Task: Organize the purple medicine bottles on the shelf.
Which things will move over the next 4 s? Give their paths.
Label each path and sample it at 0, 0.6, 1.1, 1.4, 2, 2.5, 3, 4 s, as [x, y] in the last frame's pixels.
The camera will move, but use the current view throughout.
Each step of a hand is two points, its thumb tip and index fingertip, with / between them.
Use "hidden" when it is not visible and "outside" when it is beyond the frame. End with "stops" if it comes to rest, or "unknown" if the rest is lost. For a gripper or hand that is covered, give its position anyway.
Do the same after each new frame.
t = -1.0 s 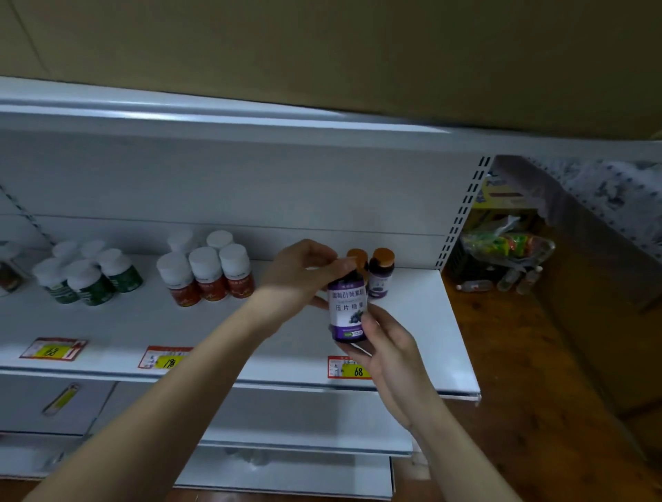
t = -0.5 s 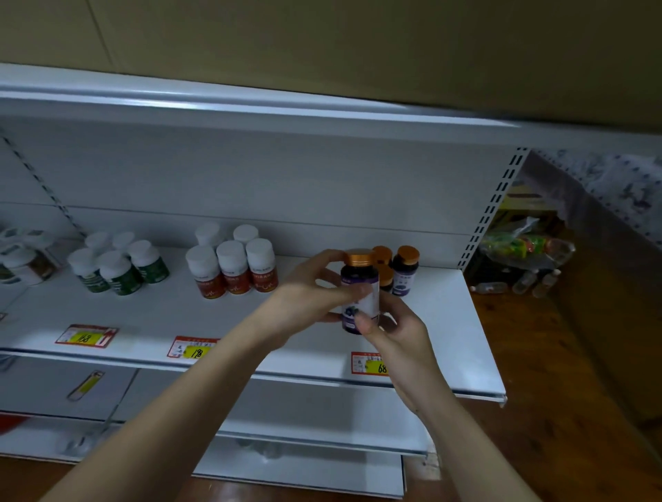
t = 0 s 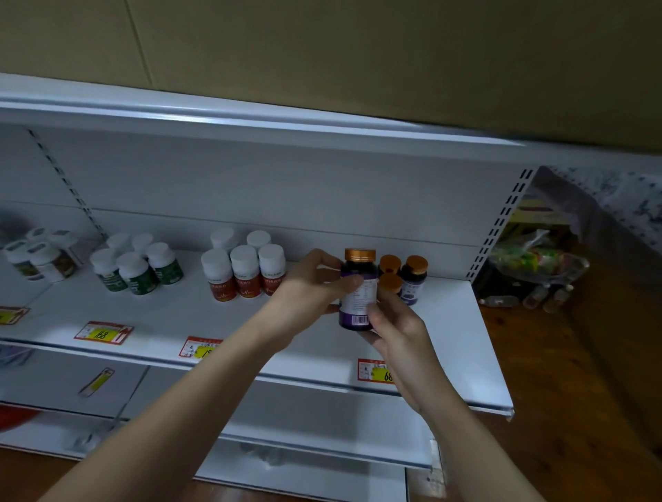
purple medicine bottle with orange cap: [358, 292] [357, 287] [358, 275] [363, 278] [369, 290] [370, 282] [381, 273] [371, 219]
left hand: [358, 277]/[347, 268] [353, 274]/[340, 262] [360, 264]/[356, 251] [354, 264]/[351, 256] [373, 278]/[374, 260] [372, 294]/[373, 250] [373, 299]/[382, 246] [368, 177]/[364, 238]
right hand: [367, 307]/[358, 284] [360, 298]/[351, 280] [331, 303]/[373, 262] [369, 283]/[363, 263] [370, 298]/[373, 274] [366, 299]/[372, 262] [374, 302]/[383, 251] [398, 176]/[369, 226]

